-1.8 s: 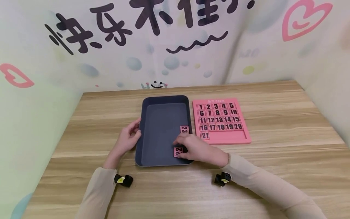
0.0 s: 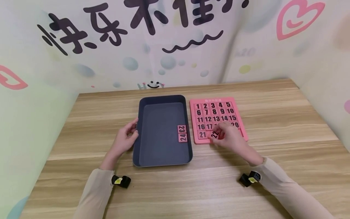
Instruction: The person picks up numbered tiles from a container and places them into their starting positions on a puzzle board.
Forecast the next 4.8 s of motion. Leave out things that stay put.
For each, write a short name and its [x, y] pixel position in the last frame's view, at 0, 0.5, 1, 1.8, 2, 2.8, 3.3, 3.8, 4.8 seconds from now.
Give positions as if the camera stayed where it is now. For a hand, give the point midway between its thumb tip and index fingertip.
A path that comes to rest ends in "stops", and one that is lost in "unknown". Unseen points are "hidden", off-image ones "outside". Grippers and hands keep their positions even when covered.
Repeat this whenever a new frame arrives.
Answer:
pink number tile 23: [182, 129] [182, 129] [182, 129] [182, 129] [182, 129] [180, 130] [178, 128] [176, 127] [208, 127]
right hand: [212, 136] [210, 136] [211, 136] [205, 127] [188, 124] [176, 127] [173, 126] [174, 125] [208, 127]

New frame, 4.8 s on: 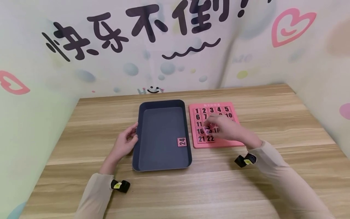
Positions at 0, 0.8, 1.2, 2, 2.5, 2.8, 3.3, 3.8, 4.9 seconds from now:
pink number tile 23: [207, 130] [213, 137] [219, 137] stops
pink number tile 24: [182, 142] [182, 142] [182, 142] [182, 142] [182, 142] [182, 142] [179, 142] [174, 141] [178, 133]
right hand: [206, 131] [210, 134] [217, 138] [218, 138] [185, 133] [176, 138] [175, 142] [168, 140] [178, 133]

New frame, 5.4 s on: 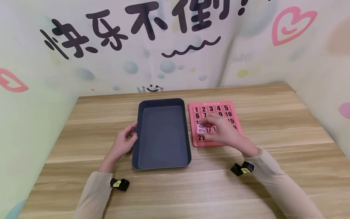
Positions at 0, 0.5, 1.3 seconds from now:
pink number tile 24: [201, 129] [226, 132] [229, 136]
right hand: [202, 130] [223, 135] [227, 139]

